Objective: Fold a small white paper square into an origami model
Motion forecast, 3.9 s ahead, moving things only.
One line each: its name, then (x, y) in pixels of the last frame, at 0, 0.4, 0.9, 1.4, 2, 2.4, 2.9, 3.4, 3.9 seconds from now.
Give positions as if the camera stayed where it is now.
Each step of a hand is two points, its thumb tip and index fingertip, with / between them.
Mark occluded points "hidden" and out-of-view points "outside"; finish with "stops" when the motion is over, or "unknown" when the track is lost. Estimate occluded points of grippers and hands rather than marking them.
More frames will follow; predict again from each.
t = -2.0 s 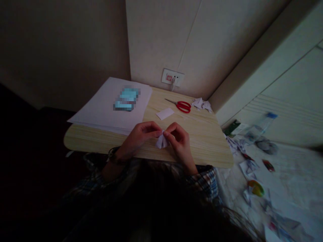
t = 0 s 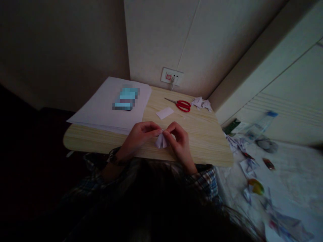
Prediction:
folded white origami paper: (161, 140) (161, 140) (162, 141) (162, 142) (161, 143) (162, 138) (161, 132) (163, 132) (161, 129)

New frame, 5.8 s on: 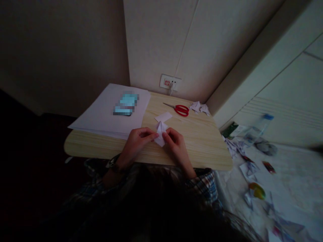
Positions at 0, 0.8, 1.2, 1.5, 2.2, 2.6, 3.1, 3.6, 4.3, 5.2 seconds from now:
folded white origami paper: (161, 134) (159, 135) (158, 136) (156, 137) (156, 137) (156, 137) (153, 136) (155, 132) stops
left hand: (161, 134)/(157, 137) (159, 137)/(156, 137) (158, 135)/(156, 134) (157, 135)/(153, 138) (157, 134)/(154, 133) (157, 133)/(153, 129) (155, 131)/(152, 132) (160, 134)/(157, 131) (161, 136)/(157, 131) (158, 134)/(151, 129)
right hand: (162, 133)/(165, 140) (157, 138)/(160, 143) (156, 140)/(160, 145) (155, 141)/(159, 145) (155, 142)/(158, 146) (155, 141)/(158, 146) (154, 143)/(155, 144) (154, 143)/(156, 144) (160, 138)/(160, 141) (155, 141)/(158, 137)

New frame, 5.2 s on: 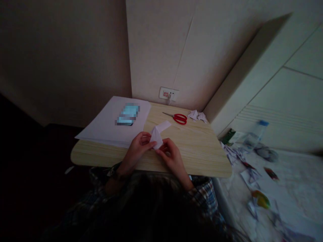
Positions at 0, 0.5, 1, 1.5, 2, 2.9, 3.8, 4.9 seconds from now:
folded white origami paper: (156, 138) (158, 141) (162, 145) (162, 148) (157, 141) (158, 147) (152, 140) (155, 143)
left hand: (158, 142)/(151, 137) (157, 141)/(158, 139) (159, 141)/(163, 146) (158, 139)/(162, 145) (158, 141)/(155, 142) (161, 146)/(160, 145) (155, 138)/(153, 137) (159, 143)/(156, 142)
right hand: (155, 149)/(158, 145) (159, 150)/(157, 136) (164, 146)/(162, 138) (164, 146)/(159, 143) (158, 147)/(157, 151) (162, 146)/(163, 139) (158, 151)/(155, 143) (164, 145)/(162, 147)

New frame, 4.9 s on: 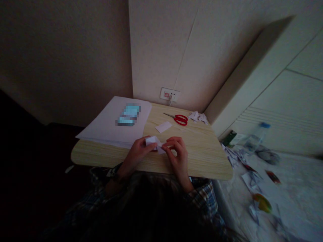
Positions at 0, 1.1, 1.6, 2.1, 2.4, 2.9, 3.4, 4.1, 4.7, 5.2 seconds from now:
left hand: (159, 144)/(157, 142) (158, 144)/(158, 143) (158, 145)/(157, 143) (157, 146)/(157, 145) (158, 146)/(157, 146) (160, 149)/(159, 146) (161, 148)/(159, 147) (162, 149)/(161, 147) (162, 146)/(159, 149) (162, 149)/(159, 151)

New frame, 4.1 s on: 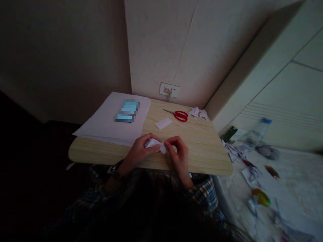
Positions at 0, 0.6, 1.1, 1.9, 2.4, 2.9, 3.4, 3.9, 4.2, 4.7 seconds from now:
left hand: (162, 146)/(160, 143) (161, 143)/(159, 146) (161, 145)/(159, 148) (161, 144)/(160, 145) (158, 140)/(154, 141) (163, 148)/(161, 144) stops

